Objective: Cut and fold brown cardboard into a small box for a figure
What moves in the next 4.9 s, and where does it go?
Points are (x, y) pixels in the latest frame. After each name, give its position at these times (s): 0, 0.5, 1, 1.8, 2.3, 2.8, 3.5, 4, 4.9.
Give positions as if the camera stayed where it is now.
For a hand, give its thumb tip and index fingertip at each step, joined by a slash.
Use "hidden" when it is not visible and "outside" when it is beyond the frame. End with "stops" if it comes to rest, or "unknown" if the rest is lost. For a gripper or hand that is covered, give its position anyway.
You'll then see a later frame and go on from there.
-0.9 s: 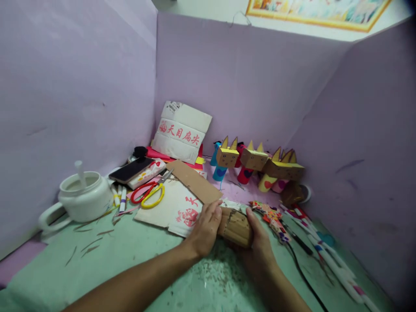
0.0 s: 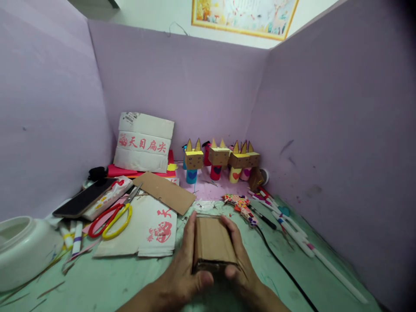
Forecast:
small folded brown cardboard box: (214, 243) (215, 244) (217, 246) (201, 232) (201, 233) (212, 238) (211, 243) (212, 237) (201, 237)
left hand: (208, 274)/(192, 214) (213, 271)/(194, 214) (216, 279)/(197, 213) (187, 227)/(182, 206) (195, 250)/(183, 205) (211, 262)/(193, 210) (215, 268)/(196, 214) (212, 250)/(196, 214) (201, 231)/(198, 217)
right hand: (230, 273)/(220, 218) (222, 288)/(225, 211) (227, 299)/(230, 212) (228, 267)/(216, 210) (229, 263)/(218, 209) (234, 272)/(226, 210) (221, 273)/(223, 214) (222, 246)/(213, 224) (214, 220)/(202, 216)

